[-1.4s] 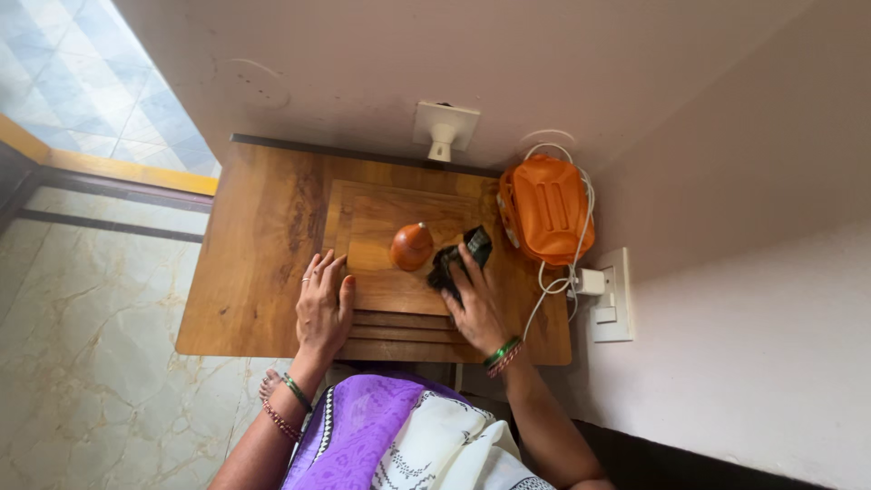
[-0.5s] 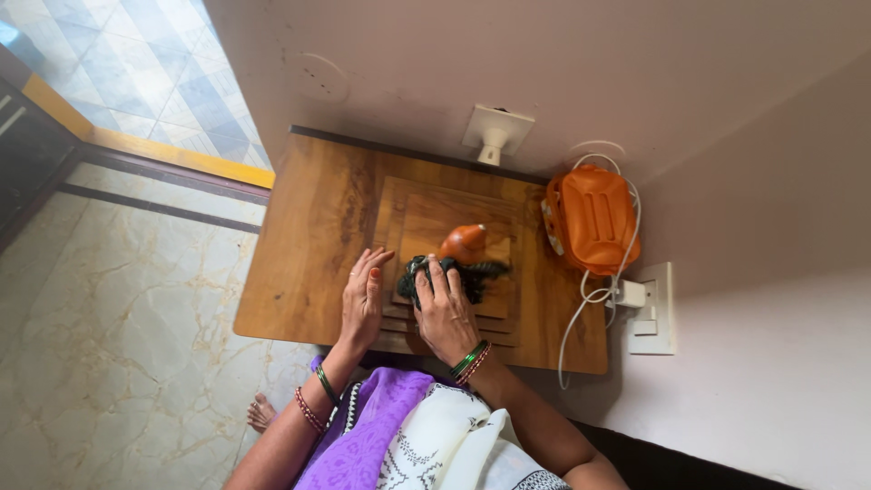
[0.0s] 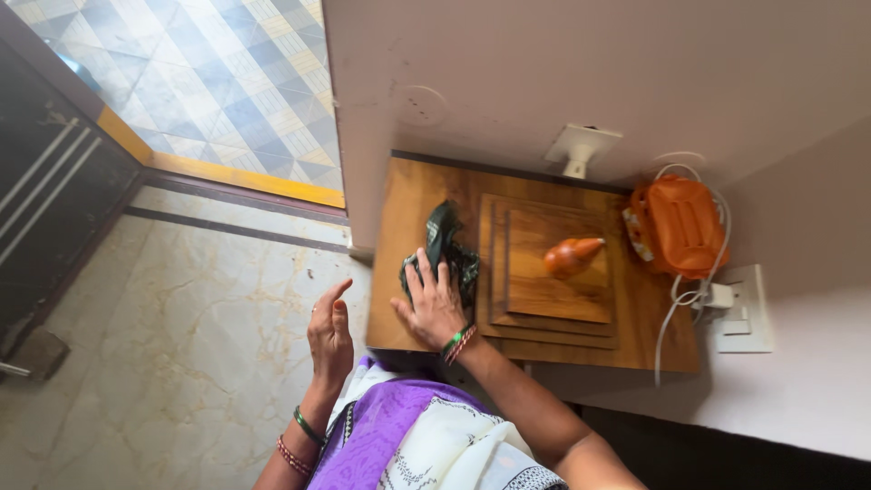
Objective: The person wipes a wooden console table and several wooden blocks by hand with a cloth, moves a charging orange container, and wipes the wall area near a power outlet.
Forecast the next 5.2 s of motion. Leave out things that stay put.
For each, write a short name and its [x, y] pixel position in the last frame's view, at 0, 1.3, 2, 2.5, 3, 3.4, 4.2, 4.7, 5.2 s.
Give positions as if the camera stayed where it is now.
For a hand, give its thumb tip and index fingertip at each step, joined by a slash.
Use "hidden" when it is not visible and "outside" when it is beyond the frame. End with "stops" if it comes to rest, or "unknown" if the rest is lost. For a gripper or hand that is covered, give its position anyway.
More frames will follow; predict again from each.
dark green cloth: [444, 256] [407, 170] [439, 165] [535, 182] [565, 178] [538, 177] [453, 282] [426, 356] [430, 294]
left hand: [339, 301]/[347, 283] [272, 186]/[289, 187] [299, 131]/[316, 142] [341, 118]/[352, 132] [355, 124]/[364, 137] [344, 142]/[354, 153] [279, 173]/[293, 191] [272, 165]/[288, 183] [272, 162]/[289, 182]
right hand: [397, 300]/[411, 265] [387, 185]/[403, 157] [427, 167]/[456, 172] [493, 171]/[528, 176] [524, 165]/[559, 174] [486, 164]/[533, 177] [429, 272]/[460, 278] [435, 371]/[455, 378] [445, 294]/[470, 317]

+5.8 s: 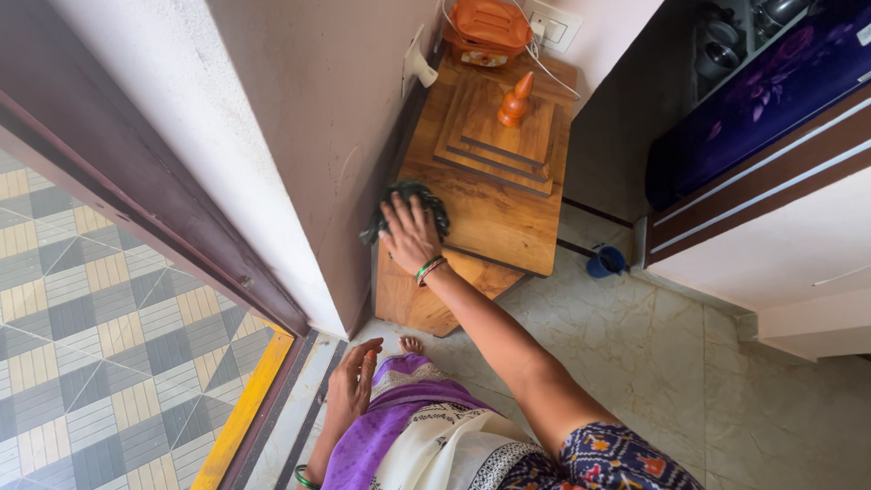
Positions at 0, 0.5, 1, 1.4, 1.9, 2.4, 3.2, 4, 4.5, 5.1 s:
dark green cloth: [407, 211] [406, 230] [501, 269] [431, 242] [447, 188] [425, 171] [395, 166] [387, 160] [413, 172] [416, 209]
left hand: [372, 350]/[379, 342] [364, 352]/[372, 342] [370, 356]/[377, 346] [383, 343]/[390, 333] [412, 239]/[405, 226] [456, 188]/[428, 157] [416, 174]/[387, 151] [409, 172]/[382, 142] [438, 189]/[413, 156] [435, 229]/[409, 203]
right hand: [384, 233]/[388, 203] [423, 263]/[405, 247] [499, 293]/[485, 276] [445, 249]/[424, 240] [501, 200]/[508, 184] [473, 217]/[483, 186] [485, 213]/[500, 180] [488, 213]/[501, 182] stops

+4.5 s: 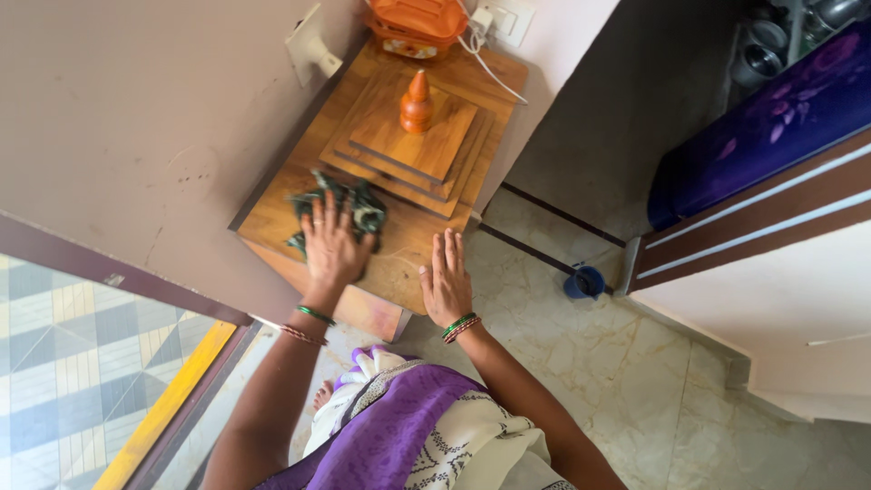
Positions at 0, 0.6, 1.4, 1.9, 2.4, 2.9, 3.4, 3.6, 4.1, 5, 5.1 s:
dark green cloth: [339, 216] [327, 264] [273, 257] [383, 313] [296, 240] [293, 203] [306, 194] [314, 200] [347, 208] [321, 192] [328, 195]
left hand: [372, 234]/[345, 196] [354, 285]/[324, 255] [261, 252]/[279, 245] [362, 300]/[389, 292] [323, 242]/[281, 240] [344, 209]/[300, 186] [353, 203]/[310, 175] [361, 210]/[316, 184] [390, 211]/[340, 193] [355, 189]/[313, 173] [364, 191]/[321, 177]
right hand: [424, 267]/[439, 234] [426, 271]/[442, 237] [422, 272]/[439, 239] [420, 271]/[436, 237] [420, 267]/[436, 233] [416, 264]/[430, 230] [424, 273]/[436, 234] [430, 282]/[430, 248] [504, 257]/[496, 254] [542, 204]/[534, 203] [541, 185]/[533, 185]

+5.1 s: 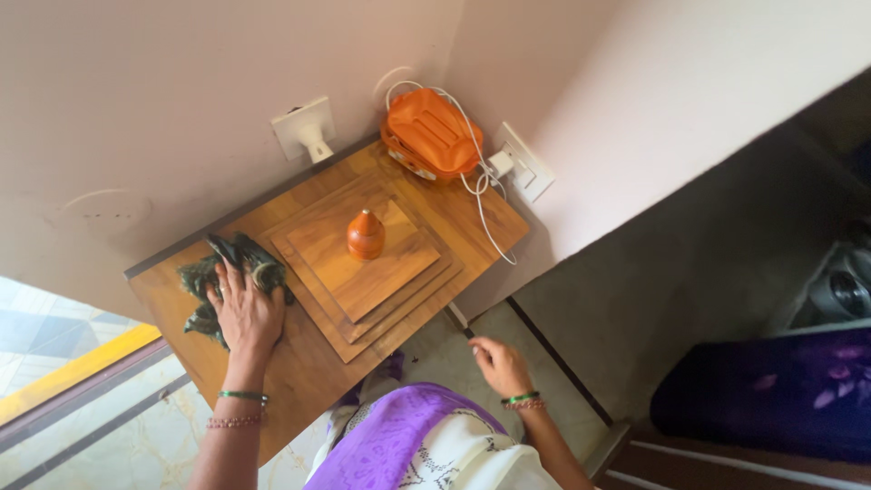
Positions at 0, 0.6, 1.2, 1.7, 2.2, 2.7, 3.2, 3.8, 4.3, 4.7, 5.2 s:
dark green cloth: [231, 282] [270, 353] [275, 371] [271, 376] [270, 373] [276, 374] [272, 374] [232, 329] [436, 142] [428, 160] [428, 160]
orange plastic container: [431, 135] [431, 135] [444, 137] [444, 142] [447, 143] [442, 157] [476, 197] [514, 240] [505, 239] [510, 237] [486, 259]
white charging cable: [480, 181] [487, 173] [492, 177] [491, 178] [493, 181] [496, 180] [515, 178] [496, 188] [488, 192] [497, 191] [472, 216]
left hand: [281, 287]/[244, 259] [319, 346]/[280, 328] [326, 352]/[287, 348] [312, 356]/[282, 352] [310, 354]/[281, 350] [315, 354]/[286, 352] [314, 357]/[285, 354] [251, 322]/[208, 319] [453, 123]/[436, 99] [465, 165]/[455, 162] [481, 276]/[427, 238]
right hand: [475, 350]/[471, 344] [492, 204]/[488, 195] [475, 124]/[477, 118] [470, 139]/[477, 126] [464, 144]/[466, 112] [464, 155]/[458, 121] [503, 193]/[484, 156] [539, 232]/[512, 196] [535, 228]/[509, 200] [543, 225]/[511, 198] [510, 240]/[470, 222]

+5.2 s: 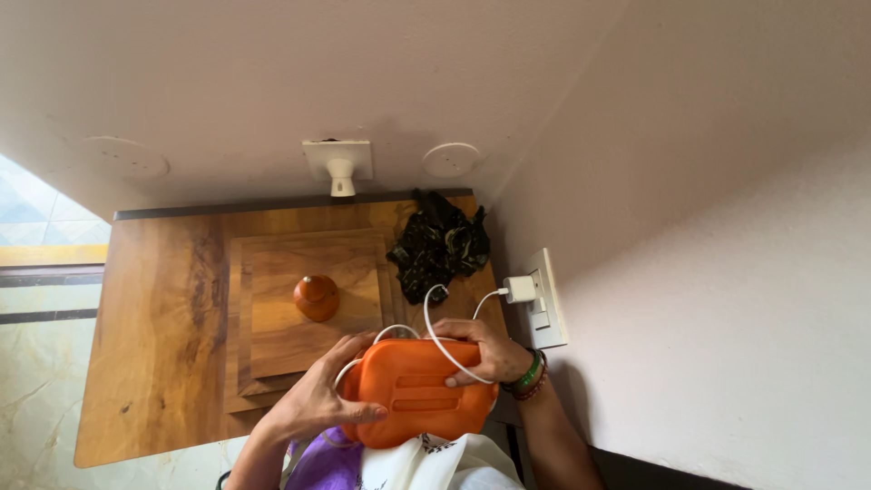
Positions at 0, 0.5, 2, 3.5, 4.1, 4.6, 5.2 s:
dark green cloth: [440, 245] [440, 245] [459, 231] [423, 240] [398, 207] [425, 266] [466, 209]
orange plastic container: [416, 389] [378, 395] [364, 402] [361, 405] [362, 404] [362, 399] [355, 400]
white charging cable: [433, 332] [413, 333] [424, 350] [422, 354] [416, 352] [415, 350] [409, 348]
left hand: [385, 412]/[371, 329] [342, 392]/[332, 361] [326, 403]/[327, 362] [323, 409]/[321, 370] [323, 407]/[321, 367] [322, 405]/[322, 365] [315, 402]/[317, 366]
right hand: [447, 388]/[421, 339] [429, 375]/[411, 313] [440, 242]/[456, 220] [409, 258]/[404, 240] [405, 214]/[401, 201] [430, 274]/[425, 262] [465, 214]/[466, 200]

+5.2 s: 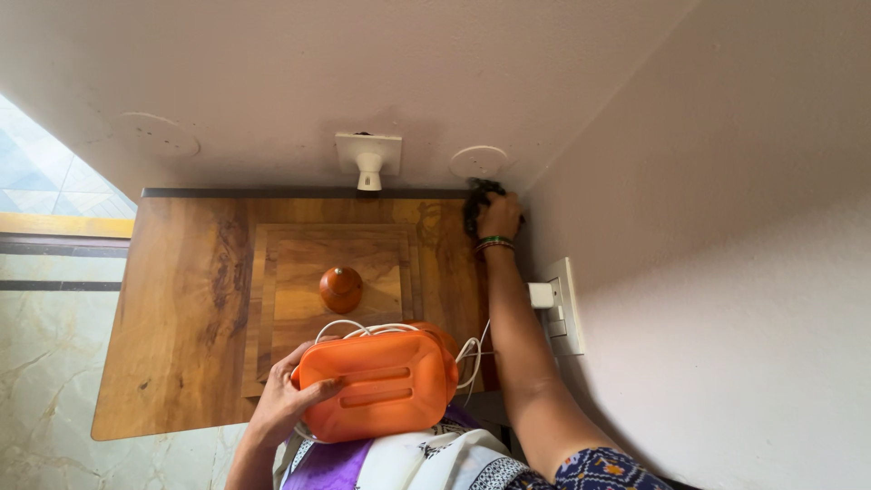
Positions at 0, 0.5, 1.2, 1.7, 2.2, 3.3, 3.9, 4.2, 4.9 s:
dark green cloth: [483, 204] [463, 209] [471, 221] [451, 256] [483, 218] [421, 214] [435, 283] [428, 237] [416, 214]
right hand: [482, 209]/[484, 195] [462, 227]/[454, 211] [475, 230]/[479, 208] [464, 277]/[452, 268] [494, 227]/[492, 209] [429, 236]/[417, 220] [440, 307]/[435, 292] [430, 242]/[434, 220] [432, 224]/[406, 211]

